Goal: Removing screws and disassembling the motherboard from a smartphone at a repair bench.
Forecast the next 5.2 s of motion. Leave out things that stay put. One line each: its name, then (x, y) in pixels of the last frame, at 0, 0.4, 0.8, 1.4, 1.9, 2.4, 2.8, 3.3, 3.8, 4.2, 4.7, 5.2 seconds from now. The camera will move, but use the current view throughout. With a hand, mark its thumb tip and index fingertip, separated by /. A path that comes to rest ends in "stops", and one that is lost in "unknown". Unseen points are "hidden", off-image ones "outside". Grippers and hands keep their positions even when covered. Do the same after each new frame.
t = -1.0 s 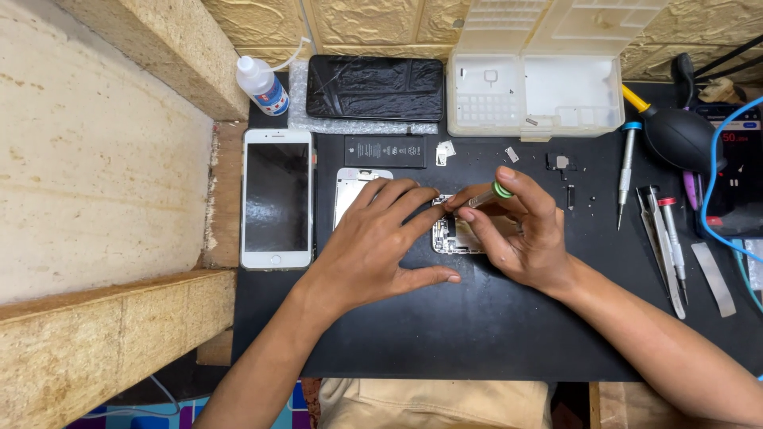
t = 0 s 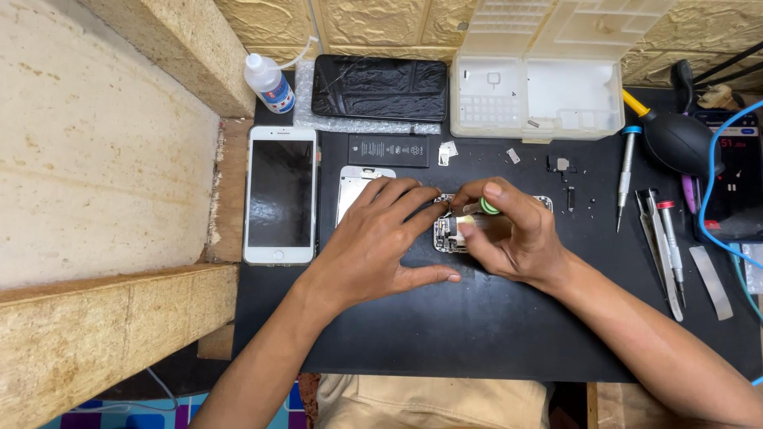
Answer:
green-capped precision screwdriver: (473, 209) (476, 209) (476, 206) (500, 188) (513, 180) (467, 226) (468, 222) (468, 224) (451, 177) (465, 176) (686, 186) (684, 201)
right hand: (457, 224)/(490, 190) (458, 225)/(495, 189) (461, 221)/(496, 187) (472, 204)/(527, 159) (497, 197)/(545, 136) (470, 234)/(461, 220) (469, 235)/(463, 218) (470, 235)/(462, 218) (450, 186)/(449, 175) (465, 179)/(448, 172) (681, 195)/(684, 187) (682, 217)/(694, 212)

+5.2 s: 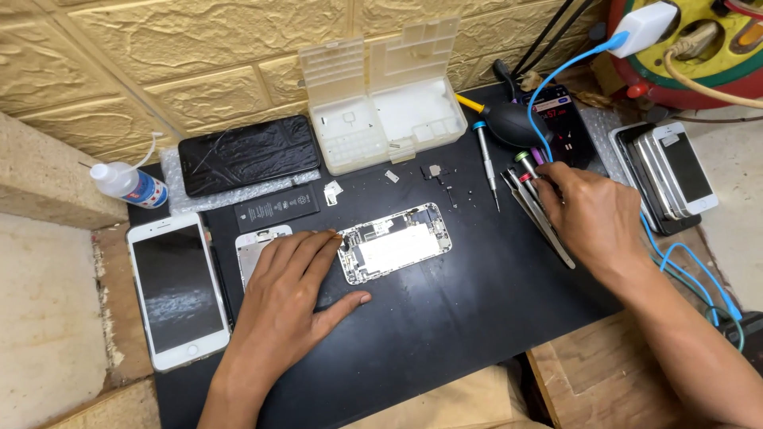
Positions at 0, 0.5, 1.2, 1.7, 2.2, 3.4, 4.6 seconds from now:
red-capped precision screwdriver: (533, 191) (533, 191) (534, 199) (568, 187) (433, 165) (409, 158) (391, 166)
left hand: (369, 295)/(339, 238) (369, 295)/(340, 237) (367, 300)/(335, 245) (375, 307)/(343, 249) (385, 303)/(357, 239) (380, 304)/(352, 241) (382, 295)/(353, 236)
right hand: (541, 183)/(549, 176) (526, 205)/(544, 198) (533, 204)/(553, 208) (568, 171)/(582, 157) (435, 185)/(460, 121) (413, 171)/(439, 121) (401, 183)/(427, 146)

